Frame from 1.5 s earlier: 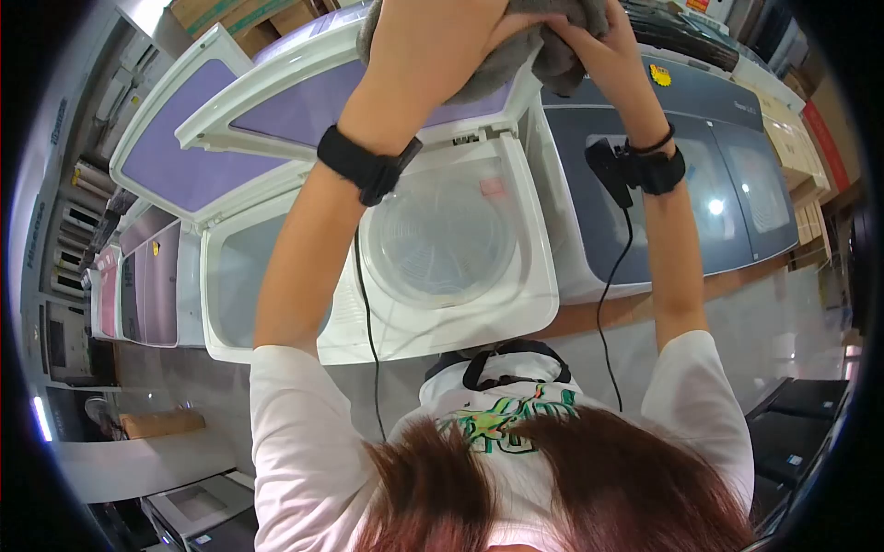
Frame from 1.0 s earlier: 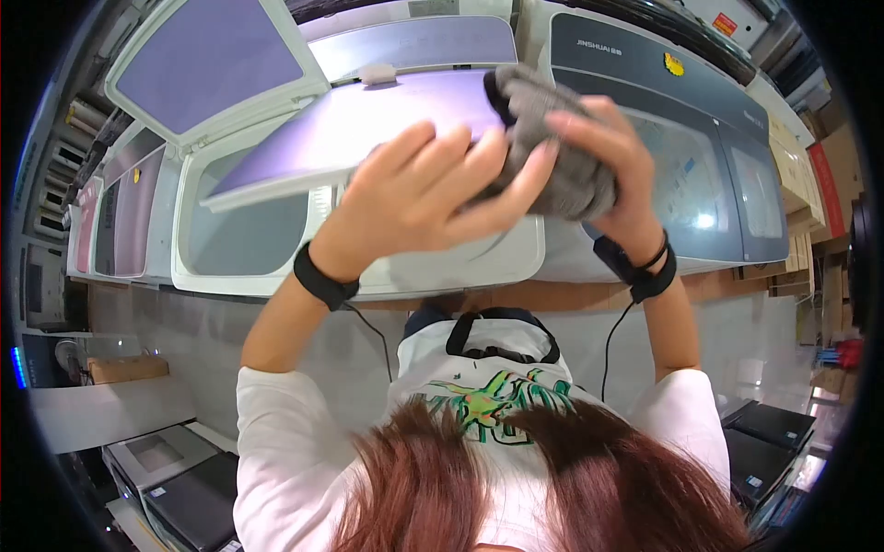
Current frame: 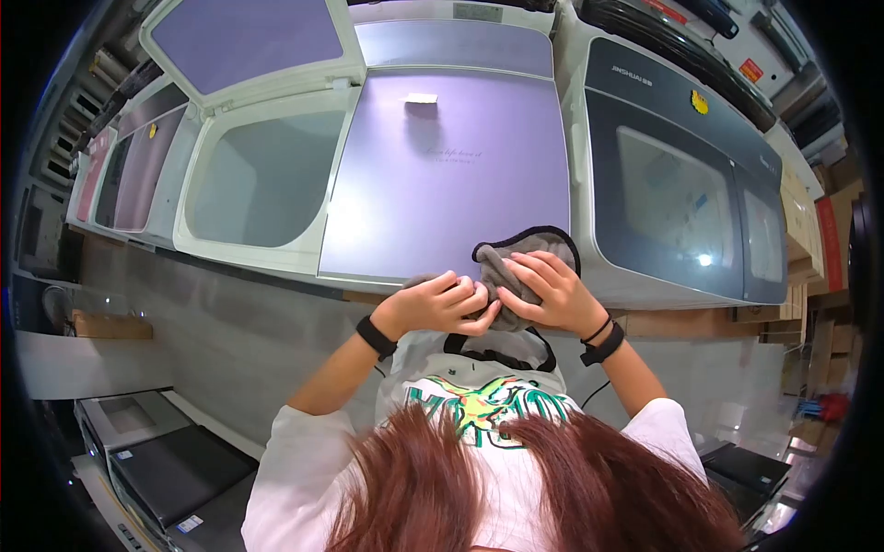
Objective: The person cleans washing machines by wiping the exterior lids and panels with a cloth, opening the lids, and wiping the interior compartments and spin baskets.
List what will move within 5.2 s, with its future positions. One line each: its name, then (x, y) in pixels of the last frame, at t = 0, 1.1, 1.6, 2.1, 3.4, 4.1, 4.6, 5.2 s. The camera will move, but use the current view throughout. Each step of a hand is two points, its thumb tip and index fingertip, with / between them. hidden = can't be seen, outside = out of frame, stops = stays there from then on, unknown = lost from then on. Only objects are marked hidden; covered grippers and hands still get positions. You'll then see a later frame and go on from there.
gray cleaning cloth: (517, 276) (243, 77) outside (172, 48) (239, 251) (211, 255) (222, 211) (509, 233)
wide purple washer lid: (249, 34) (249, 34) (243, 23) (215, 54) (248, 177) (328, 125) stops
left hand: (472, 297)/(496, 305) (212, 95)/(232, 34) outside (148, 24)/outside (218, 265)/(223, 254) (210, 258)/(203, 239) (218, 220)/(200, 182) (486, 276)/(505, 234)
right hand: (520, 295)/(502, 290) (267, 86)/(247, 33) outside outside (235, 268)/(215, 262) (212, 266)/(194, 236) (219, 232)/(216, 181) (533, 279)/(538, 241)

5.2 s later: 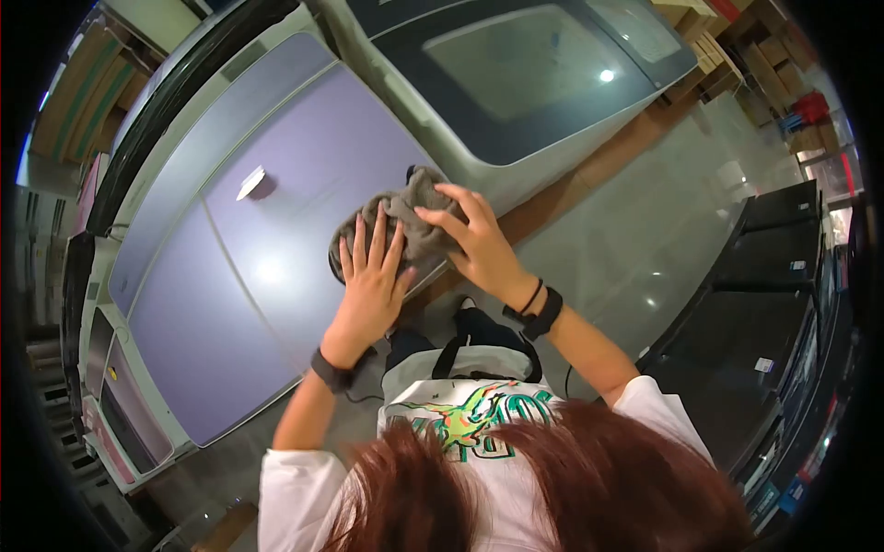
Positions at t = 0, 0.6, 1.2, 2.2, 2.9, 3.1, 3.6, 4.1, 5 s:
gray cleaning cloth: (398, 224) (512, 83) (547, 3) outside outside outside (685, 51) (630, 20) outside
left hand: (413, 271)/(398, 225) (518, 116)/(504, 85) (565, 28)/(543, 8) outside outside (643, 14)/outside (699, 73)/(684, 52) (643, 42)/(624, 24) outside
right hand: (450, 241)/(423, 212) (547, 106)/(537, 85) (567, 19)/(567, 15) outside outside (648, 9)/outside (697, 68)/(688, 43) (650, 39)/(626, 15) outside

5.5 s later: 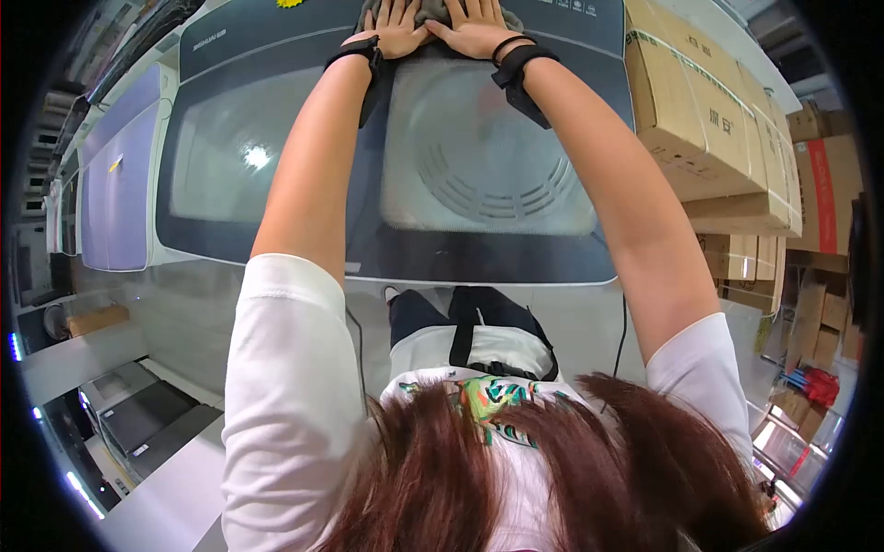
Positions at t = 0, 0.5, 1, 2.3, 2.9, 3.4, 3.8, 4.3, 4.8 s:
gray cleaning cloth: (435, 14) (426, 60) (359, 236) (357, 7) outside outside (357, 31) (261, 184) (207, 179)
left hand: (420, 32)/outside (424, 103)/(415, 61) (344, 279)/(354, 232) (357, 43)/(350, 6) (375, 7)/outside (369, 32)/outside unknown
right hand: (428, 27)/outside (428, 93)/(437, 48) (371, 300)/(374, 237) unknown

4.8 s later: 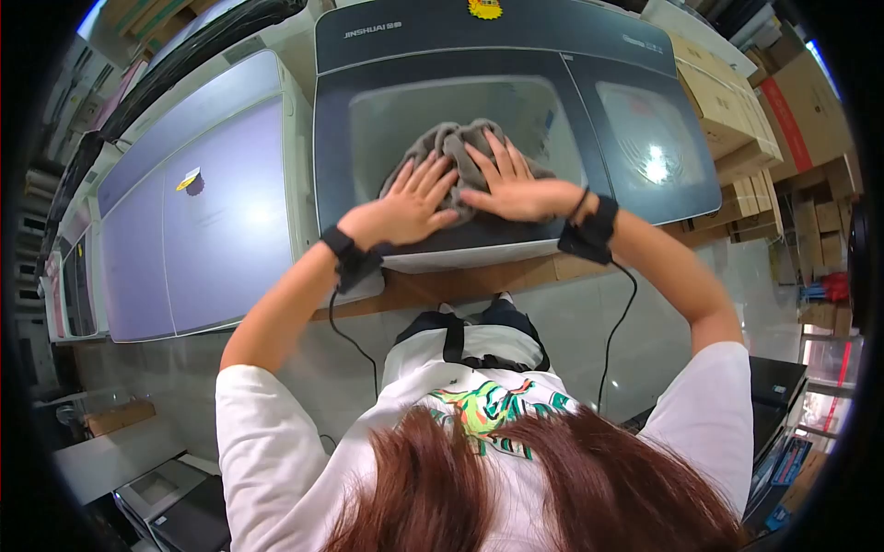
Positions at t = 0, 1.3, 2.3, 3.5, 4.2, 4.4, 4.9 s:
gray cleaning cloth: (456, 159) (386, 1) (345, 58) (499, 221) (517, 211) (530, 178) (513, 56)
wide dark gray windowed washer lid: (453, 145) (453, 145) (453, 145) (453, 145) (470, 143) (464, 135) (437, 8)
left hand: (451, 218)/(450, 172) (391, 29)/outside (351, 87)/(331, 64) (470, 272)/(489, 243) (475, 245)/(497, 230) (481, 213)/(503, 195) outside
right hand: (467, 195)/(467, 150) (380, 14)/outside (338, 68)/(332, 38) (507, 254)/(510, 218) (545, 237)/(530, 215) (566, 210)/(547, 181) outside

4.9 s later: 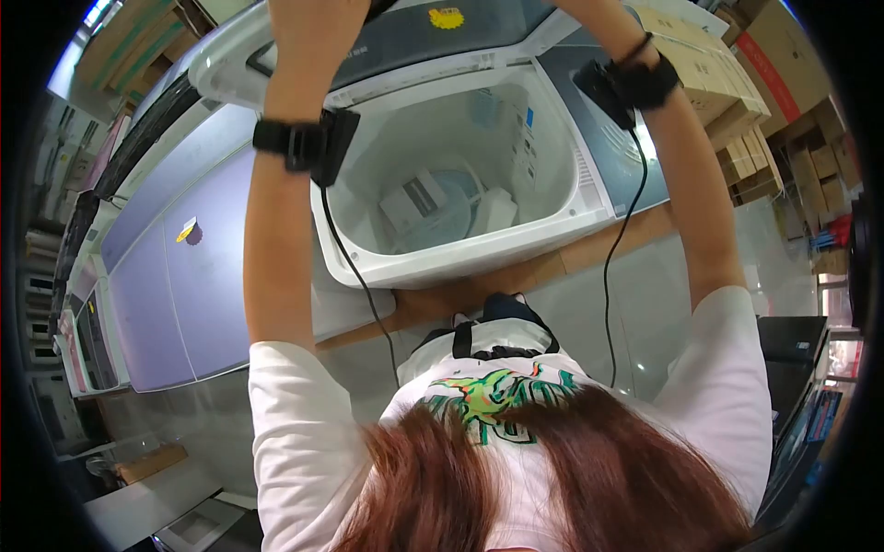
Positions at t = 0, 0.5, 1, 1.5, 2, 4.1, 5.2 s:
gray cleaning cloth: (471, 66) outside outside (476, 3) outside hidden (589, 201)
wide dark gray windowed washer lid: (394, 28) outside (388, 61) stops
left hand: outside outside outside (453, 35)/(452, 19) outside unknown
right hand: outside outside outside (509, 27)/outside outside unknown

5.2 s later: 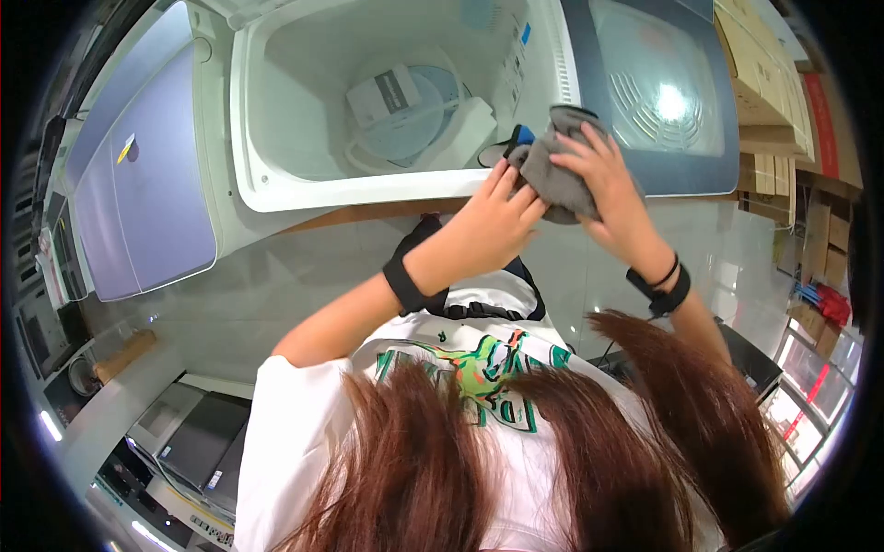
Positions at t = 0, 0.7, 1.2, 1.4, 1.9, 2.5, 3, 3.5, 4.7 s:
gray cleaning cloth: (555, 168) (280, 207) (233, 206) (219, 166) (233, 60) (227, 128) (300, 205) (499, 184) (698, 181)
left hand: (528, 231)/(543, 195) (273, 236)/(274, 229) (254, 237)/(244, 223) (243, 196)/(230, 182) (240, 86)/(235, 80) (245, 167)/(239, 157) (310, 245)/(292, 234) (485, 216)/(494, 195) (676, 204)/(686, 183)
right hand: (584, 204)/(559, 156) (308, 218)/(268, 209) (251, 225)/(214, 209) (246, 175)/(205, 159) (230, 64)/(218, 47) (237, 148)/(212, 122) (300, 238)/(264, 220) (535, 229)/(525, 188) (704, 215)/(707, 191)

